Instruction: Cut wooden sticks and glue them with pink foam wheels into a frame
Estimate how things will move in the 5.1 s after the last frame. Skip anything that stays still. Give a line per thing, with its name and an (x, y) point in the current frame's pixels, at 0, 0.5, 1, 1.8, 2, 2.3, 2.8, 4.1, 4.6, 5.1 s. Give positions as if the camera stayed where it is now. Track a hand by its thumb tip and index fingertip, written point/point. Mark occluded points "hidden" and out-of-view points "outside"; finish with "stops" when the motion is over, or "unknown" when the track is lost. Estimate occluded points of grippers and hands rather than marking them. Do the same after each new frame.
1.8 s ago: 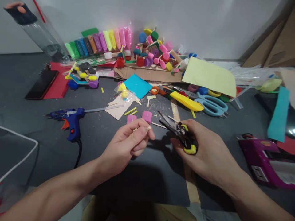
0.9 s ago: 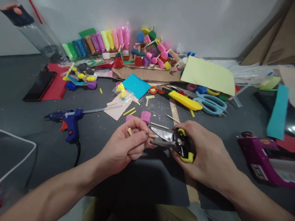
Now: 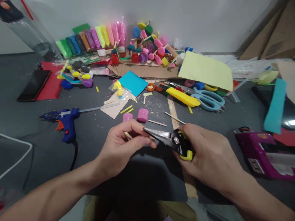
black and yellow snips: (176, 141) (174, 140) (179, 136) (175, 138) (176, 138) (174, 140) (177, 138) (173, 140) (174, 141) (185, 130)
left hand: (156, 137)/(147, 137) (150, 135)/(144, 135) (154, 133)/(151, 135) (153, 133)/(148, 136) (150, 131)/(149, 133) (150, 132)/(147, 134) (152, 131)/(149, 136) (151, 131)/(146, 137) (152, 130)/(147, 140) (150, 127)/(148, 138)
right hand: (177, 142)/(179, 142) (170, 144)/(171, 137) (169, 140)/(173, 136) (171, 142)/(175, 141) (166, 141)/(170, 135) (167, 143)/(174, 141) (173, 139)/(177, 137) (165, 143)/(170, 138) (167, 145)/(174, 143) (171, 132)/(179, 127)

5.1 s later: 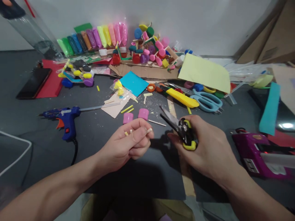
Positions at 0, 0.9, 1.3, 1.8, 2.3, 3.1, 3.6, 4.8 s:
black and yellow snips: (184, 130) (186, 119) (181, 118) stops
bunch of short wooden sticks: (138, 132) (129, 138) (130, 131) (135, 123) (144, 137) (149, 137) (147, 140) (145, 137)
left hand: (151, 126)/(149, 137) (151, 130)/(144, 144) (129, 112)/(138, 125) (145, 124)/(151, 122) (155, 131)/(157, 151) (153, 135)/(152, 145) (154, 138)/(152, 151) (150, 134)/(148, 144)
right hand: (171, 132)/(178, 127) (177, 123)/(191, 115) (146, 144)/(148, 129) (139, 131)/(133, 117) (140, 153)/(131, 125) (140, 144)/(138, 130) (140, 152)/(133, 131) (139, 150)/(136, 124)

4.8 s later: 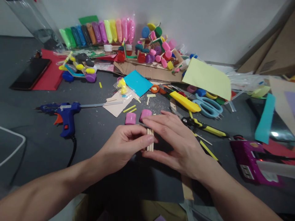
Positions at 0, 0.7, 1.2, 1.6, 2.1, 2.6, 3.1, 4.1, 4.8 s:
black and yellow snips: (188, 123) (188, 123) (188, 123) (188, 123) (188, 123) (188, 123) (190, 124) (175, 127) (171, 134)
bunch of short wooden sticks: (150, 140) (152, 139) (151, 134) (146, 126) (145, 126) (151, 136) (153, 134) (145, 125) (140, 124)
left hand: (156, 136)/(154, 147) (158, 139)/(158, 152) (156, 136)/(160, 144) (151, 125)/(156, 126) (151, 124)/(157, 128) (161, 141)/(165, 144) (157, 137)/(163, 137) (145, 127)/(152, 133) (149, 124)/(145, 133)
right hand: (143, 152)/(142, 125) (144, 148)/(143, 129) (149, 143)/(143, 124) (156, 130)/(150, 128) (147, 135)/(152, 136) (150, 129)/(149, 136) (181, 124)/(179, 119) (178, 138)/(170, 120) (176, 144)/(172, 130)

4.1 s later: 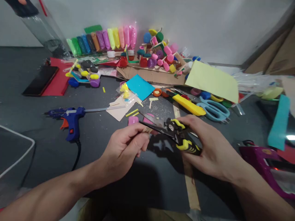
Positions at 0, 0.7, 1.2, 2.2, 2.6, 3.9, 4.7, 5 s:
black and yellow snips: (177, 133) (174, 139) (173, 140) (173, 141) stops
bunch of short wooden sticks: (147, 130) (142, 130) (136, 127) (137, 128) (136, 127) stops
left hand: (147, 133)/(154, 139) (150, 130)/(146, 139) (151, 131)/(142, 135) (151, 131)/(145, 140) (151, 129)/(141, 140) (151, 128)/(141, 137) stops
right hand: (181, 144)/(172, 125) (179, 150)/(174, 135) (179, 151)/(172, 134) (181, 150)/(176, 137) (177, 149)/(174, 137) (179, 152)/(176, 142) (178, 152)/(176, 145) (174, 150)/(171, 143)

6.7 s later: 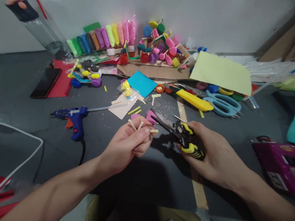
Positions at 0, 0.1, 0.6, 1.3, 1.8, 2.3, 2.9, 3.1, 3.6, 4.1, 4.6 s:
black and yellow snips: (182, 134) (179, 134) (178, 136) (180, 136) (179, 139) (178, 139) (181, 135) (179, 134) (179, 137) (180, 140) (180, 139)
bunch of short wooden sticks: (141, 128) (142, 129) (150, 136) (149, 140) (149, 141) (146, 144) (143, 141) (141, 138) (138, 128) (139, 130) (136, 130)
left hand: (152, 126)/(149, 134) (154, 127)/(150, 135) (154, 129)/(153, 141) (155, 130)/(155, 143) (152, 135)/(157, 144) (150, 137)/(147, 149) (153, 126)/(146, 145) (153, 126)/(147, 140) (154, 128)/(152, 134) (154, 128)/(153, 143) (153, 127)/(152, 142)
right hand: (181, 145)/(180, 134) (181, 146)/(179, 135) (182, 147)/(178, 135) (185, 148)/(182, 138) (185, 148)/(181, 137) (189, 146)/(184, 135) (185, 148)/(181, 138) (183, 146)/(181, 139) (186, 150)/(182, 140) stops

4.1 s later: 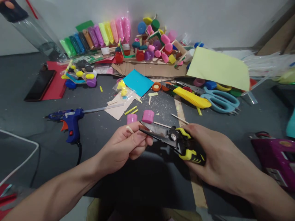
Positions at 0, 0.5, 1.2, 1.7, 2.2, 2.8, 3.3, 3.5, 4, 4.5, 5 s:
black and yellow snips: (177, 139) (177, 139) (179, 138) (180, 141) (179, 141) (178, 139) (179, 138) (181, 134) (177, 136) (179, 138) (181, 139)
bunch of short wooden sticks: (134, 131) (130, 131) (131, 131) (132, 133) (130, 131) (130, 131) (132, 131) (142, 136) (145, 131) (148, 132) (147, 138)
left hand: (149, 129)/(149, 144) (147, 128)/(147, 143) (148, 128)/(146, 144) (150, 132)/(144, 149) (147, 130)/(145, 147) (147, 128)/(144, 137) (147, 128)/(144, 142) (146, 126)/(148, 144) (147, 130)/(150, 143) (149, 131)/(154, 141) (150, 131)/(138, 152)
right hand: (183, 150)/(180, 140) (182, 150)/(178, 139) (181, 150)/(179, 142) (189, 150)/(185, 146) (183, 152)/(178, 142) (181, 152)/(179, 143) (183, 149)/(184, 145) (182, 146)/(181, 139) (184, 149)/(181, 140) (185, 151)/(182, 139) (184, 150)/(180, 141)

